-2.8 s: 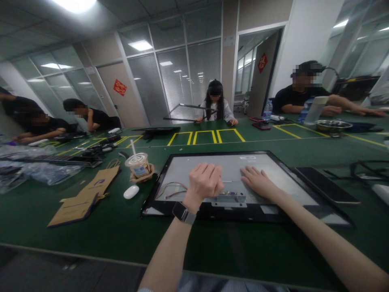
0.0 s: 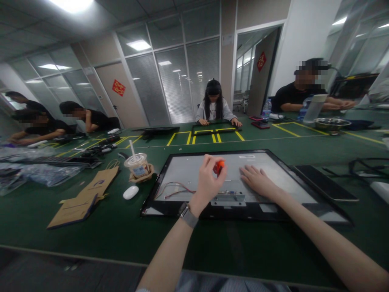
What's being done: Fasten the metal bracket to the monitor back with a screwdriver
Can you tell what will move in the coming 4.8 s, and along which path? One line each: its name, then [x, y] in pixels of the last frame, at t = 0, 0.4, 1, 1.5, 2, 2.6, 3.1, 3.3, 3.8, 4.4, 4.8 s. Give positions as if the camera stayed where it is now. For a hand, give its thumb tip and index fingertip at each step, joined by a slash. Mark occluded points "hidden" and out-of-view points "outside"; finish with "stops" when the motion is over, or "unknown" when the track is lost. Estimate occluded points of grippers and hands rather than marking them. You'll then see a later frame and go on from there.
left hand: [225, 167]/[226, 163] [224, 164]/[228, 161] [216, 164]/[227, 161] [228, 171]/[229, 167] [210, 163]/[219, 163] [214, 161]/[221, 163] [227, 167]/[227, 165] [224, 166]/[227, 165] [223, 165]/[226, 166] [220, 167]/[227, 159] [223, 165]/[220, 165]

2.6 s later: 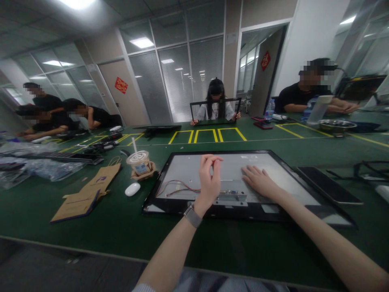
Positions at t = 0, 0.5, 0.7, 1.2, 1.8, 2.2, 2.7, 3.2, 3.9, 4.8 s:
orange-handled screwdriver: [214, 166] [221, 171] [220, 171] [218, 172] [222, 166] [217, 171] stops
left hand: [217, 160]/[223, 162] [230, 166]/[229, 165] [226, 165]/[229, 165] [225, 165]/[228, 165] [222, 166]/[229, 159] [226, 164]/[222, 164] [217, 164]/[222, 163] [223, 165]/[223, 165] [225, 162]/[227, 166] [213, 159]/[223, 160]

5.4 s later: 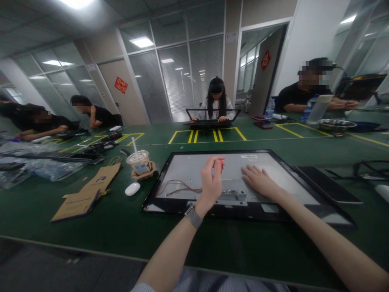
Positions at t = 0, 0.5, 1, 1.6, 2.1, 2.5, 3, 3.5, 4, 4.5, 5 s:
orange-handled screwdriver: [221, 168] [222, 170] [226, 172] [227, 172] [229, 173] [233, 178] [235, 178] [227, 172] [222, 169] stops
left hand: [218, 160]/[225, 160] [219, 160]/[214, 152] [228, 165]/[223, 157] [231, 167]/[226, 159] [236, 170]/[231, 162] [242, 177]/[238, 167] [246, 179]/[242, 170] [234, 170]/[230, 162] [228, 165]/[224, 157] stops
right hand: [245, 176]/[242, 169] [244, 176]/[241, 169] [244, 176]/[241, 169] [244, 176]/[241, 169] [245, 176]/[241, 169] [245, 177]/[240, 171] [245, 177]/[241, 169] [245, 176]/[240, 173] [243, 193]/[238, 198] [244, 194]/[241, 202] [244, 190]/[237, 193]

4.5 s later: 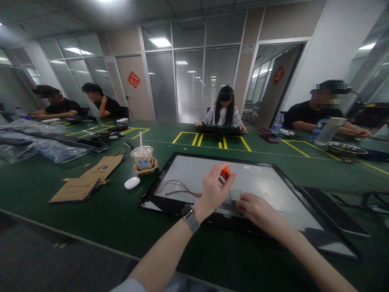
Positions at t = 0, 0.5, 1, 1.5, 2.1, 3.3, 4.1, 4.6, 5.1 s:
left hand: [234, 175]/[230, 166] [233, 174]/[230, 165] [234, 175]/[230, 166] [234, 176]/[231, 168] [236, 177]/[233, 168] [238, 178]/[234, 169] [239, 179]/[236, 169] stops
right hand: [243, 206]/[239, 213] [244, 202]/[236, 204] [243, 209]/[238, 213] [243, 207]/[240, 214] [244, 207]/[239, 215] [245, 208]/[240, 215] [245, 209]/[240, 216] stops

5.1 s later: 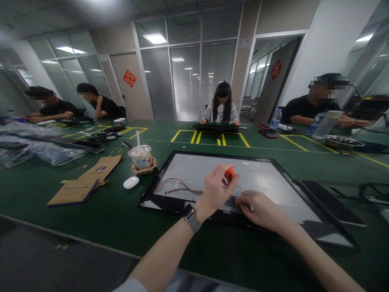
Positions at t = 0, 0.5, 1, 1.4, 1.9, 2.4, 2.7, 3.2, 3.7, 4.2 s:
orange-handled screwdriver: [229, 177] [229, 177] [232, 178] [233, 178] [234, 180] [237, 182] [239, 185] [237, 183] stops
left hand: [238, 176]/[236, 167] [238, 176]/[236, 167] [243, 180]/[239, 170] [244, 181]/[239, 171] [245, 183]/[240, 171] [248, 187]/[243, 174] [250, 190]/[246, 177] [248, 188]/[243, 175] [247, 185]/[244, 173] [247, 185]/[243, 174]
right hand: [243, 206]/[236, 211] [244, 194]/[237, 196] [250, 195]/[242, 190] [249, 195]/[242, 189] [250, 196]/[242, 189] [250, 196]/[242, 191] [250, 196]/[243, 194] [251, 196]/[243, 192] [250, 196]/[241, 190] [249, 196]/[241, 190]

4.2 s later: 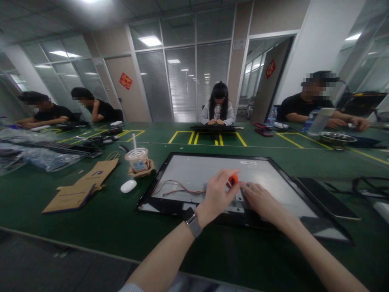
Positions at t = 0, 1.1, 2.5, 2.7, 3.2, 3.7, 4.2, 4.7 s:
orange-handled screwdriver: [233, 181] [236, 183] [237, 183] [242, 186] [234, 179] [233, 179] [231, 177] [230, 177]
left hand: [243, 184]/[240, 173] [246, 187]/[242, 175] [243, 186]/[242, 175] [244, 189]/[247, 177] [237, 184]/[238, 168] [236, 183]/[237, 166] [236, 180]/[234, 164] [235, 179]/[231, 161]
right hand: [248, 194]/[239, 189] [249, 195]/[240, 192] [249, 196]/[240, 192] [248, 196]/[240, 193] [243, 190]/[241, 196] [236, 198]/[245, 204] [238, 202]/[246, 205] [237, 202]/[246, 205]

